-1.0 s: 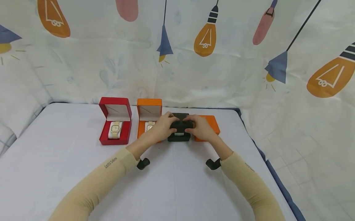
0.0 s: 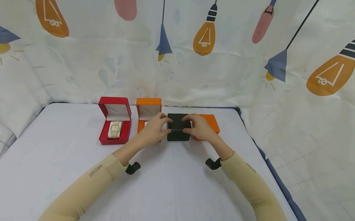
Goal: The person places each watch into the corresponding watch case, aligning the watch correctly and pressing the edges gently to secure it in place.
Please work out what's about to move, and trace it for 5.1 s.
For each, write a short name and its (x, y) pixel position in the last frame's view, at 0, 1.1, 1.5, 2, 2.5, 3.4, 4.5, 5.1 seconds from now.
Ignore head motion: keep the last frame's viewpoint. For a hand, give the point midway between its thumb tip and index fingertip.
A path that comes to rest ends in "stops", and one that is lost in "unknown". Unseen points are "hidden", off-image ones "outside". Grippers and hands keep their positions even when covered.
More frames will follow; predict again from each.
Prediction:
orange watch box: (149, 121) (149, 121) (149, 121) (149, 121) (149, 121) (149, 123) (149, 127) (149, 128)
left hand: (166, 128) (144, 103) (142, 100) (141, 99) (142, 102) (141, 109) (141, 116) (141, 120)
right hand: (177, 126) (157, 104) (152, 99) (148, 100) (147, 102) (146, 108) (147, 116) (147, 120)

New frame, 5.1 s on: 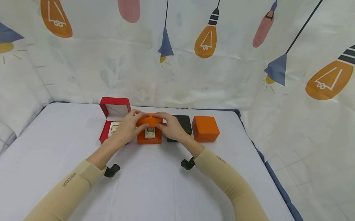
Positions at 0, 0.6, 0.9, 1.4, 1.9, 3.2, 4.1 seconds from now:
left hand: (142, 121) (141, 125) (140, 127) (140, 131) (139, 132) (98, 102) (99, 96)
right hand: (148, 121) (148, 124) (147, 126) (147, 131) (147, 132) (131, 110) (121, 103)

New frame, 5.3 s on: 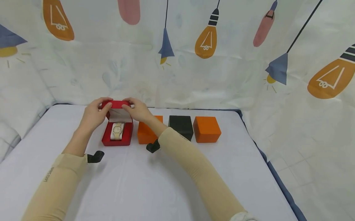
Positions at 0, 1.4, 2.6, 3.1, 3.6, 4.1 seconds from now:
red watch box: (118, 123) (116, 127) stops
left hand: (103, 102) (101, 111) (100, 121) (101, 122) (102, 127) (104, 133)
right hand: (115, 104) (111, 113) (110, 122) (110, 123) (111, 127) (114, 135)

